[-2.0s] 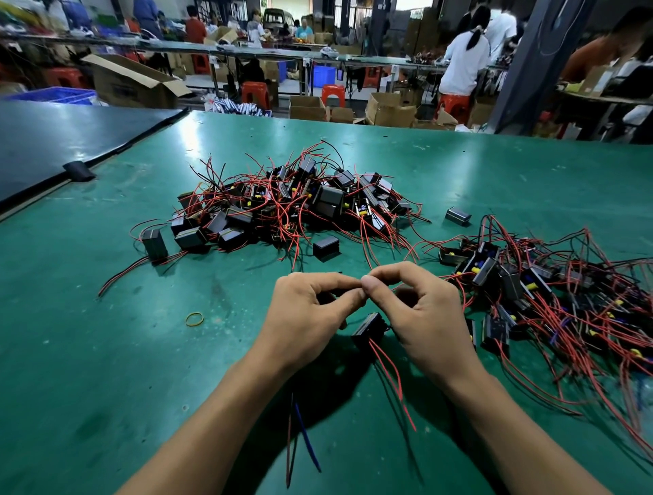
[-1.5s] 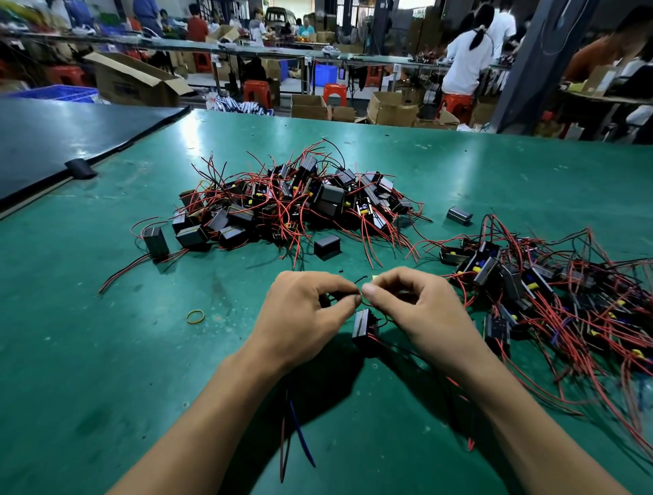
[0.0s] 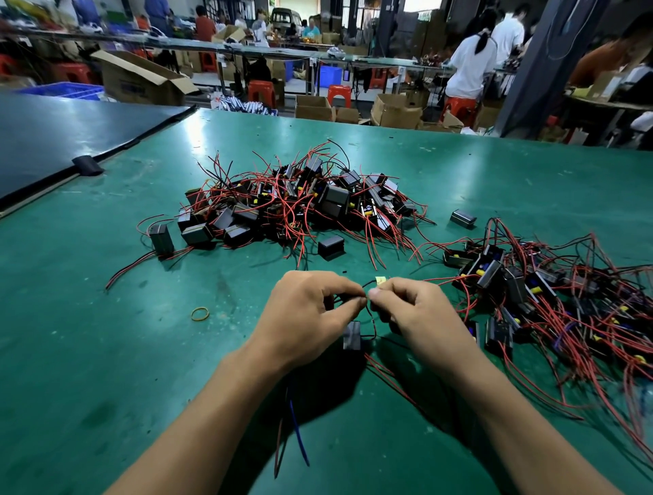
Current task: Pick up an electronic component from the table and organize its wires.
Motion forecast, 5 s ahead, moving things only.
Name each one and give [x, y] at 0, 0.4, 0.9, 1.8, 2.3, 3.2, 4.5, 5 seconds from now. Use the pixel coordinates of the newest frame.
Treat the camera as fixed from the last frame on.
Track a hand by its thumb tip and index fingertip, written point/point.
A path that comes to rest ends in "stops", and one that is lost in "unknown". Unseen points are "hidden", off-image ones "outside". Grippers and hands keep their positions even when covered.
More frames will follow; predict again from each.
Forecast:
black electronic component with red, black and blue wires: [352, 336] [351, 335] [348, 335] [347, 340] [349, 348] [347, 345] [343, 358] [344, 357]
left hand: [365, 299]/[367, 298] [358, 298]/[361, 300] [357, 292]/[359, 293] [362, 296]/[366, 298] [362, 303]/[359, 307] [355, 292]/[359, 296] [344, 289]/[355, 280] [355, 287]/[359, 287]
right hand: [369, 292]/[380, 314] [365, 305]/[365, 295] [379, 286]/[377, 294] [365, 289]/[370, 306] [365, 289]/[379, 317] [386, 311]/[387, 310] [362, 289]/[366, 284] [362, 290]/[374, 287]

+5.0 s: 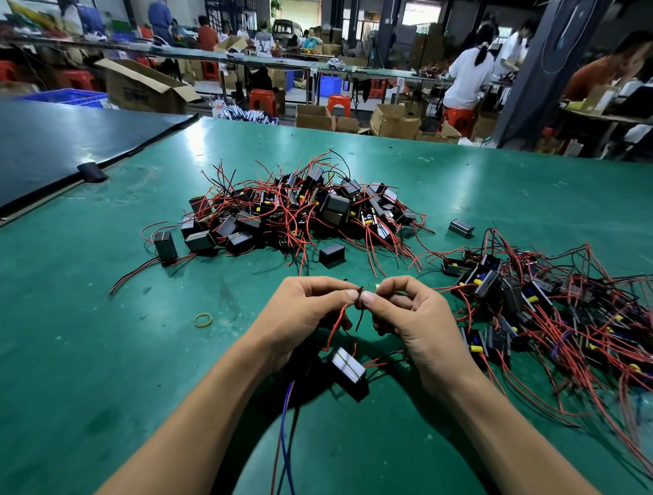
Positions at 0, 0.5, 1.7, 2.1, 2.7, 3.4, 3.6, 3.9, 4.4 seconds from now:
black electronic component with red, black and blue wires: [346, 365] [348, 367] [354, 368] [356, 368] [343, 360] [337, 361] [335, 357] stops
left hand: [357, 296]/[361, 296] [354, 299]/[360, 297] [362, 303]/[366, 296] [367, 304]/[370, 299] [349, 292]/[348, 289] [359, 297]/[360, 298] [361, 299]/[362, 299] [362, 299]/[363, 302] [362, 302]/[366, 301]
right hand: [364, 299]/[375, 296] [363, 300]/[362, 293] [370, 299]/[371, 299] [371, 296]/[374, 299] [390, 286]/[393, 288] [367, 301]/[367, 296] [369, 299]/[370, 303] [372, 300]/[371, 306] [371, 298]/[372, 312]

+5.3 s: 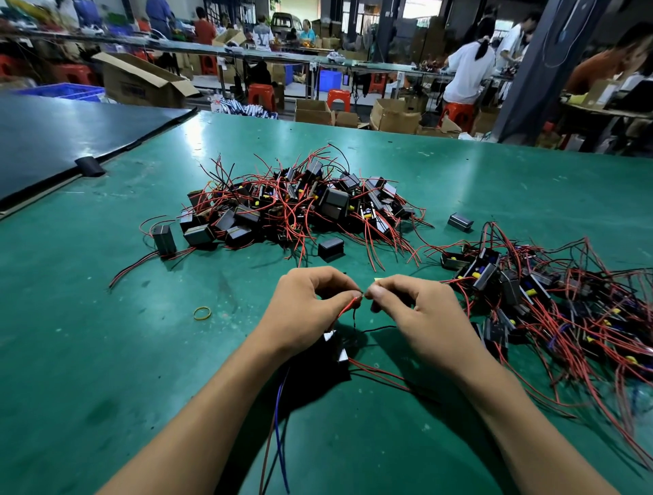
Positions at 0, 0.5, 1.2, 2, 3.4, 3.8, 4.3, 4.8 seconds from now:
black electronic component with red, black and blue wires: [336, 347] [337, 346] [338, 358] [341, 360] [336, 368] [330, 369] [334, 369] [329, 371]
left hand: [355, 295]/[357, 297] [344, 286]/[343, 288] [348, 282]/[350, 282] [351, 291]/[358, 292] [358, 298]/[362, 298] stops
right hand: [373, 288]/[368, 299] [380, 332]/[386, 334] [360, 291]/[363, 282] [361, 294]/[361, 288] [366, 291]/[370, 294] [364, 300]/[363, 300] [364, 297]/[365, 303] [364, 295]/[366, 309]

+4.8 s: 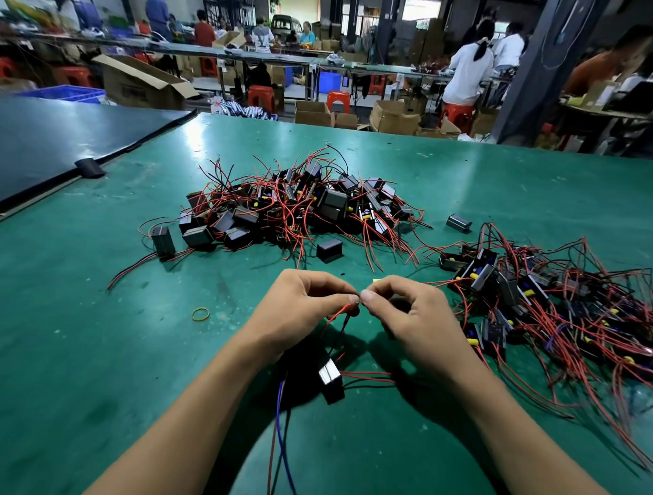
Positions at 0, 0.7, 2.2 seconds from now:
black electronic component with red, black and blue wires: [328, 371] [330, 368] [392, 299]
left hand: [354, 301]/[357, 301] [361, 302]/[365, 300] [387, 335]/[404, 321]
right hand: [362, 296]/[365, 310] [365, 301]/[368, 312] [415, 237]/[421, 225]

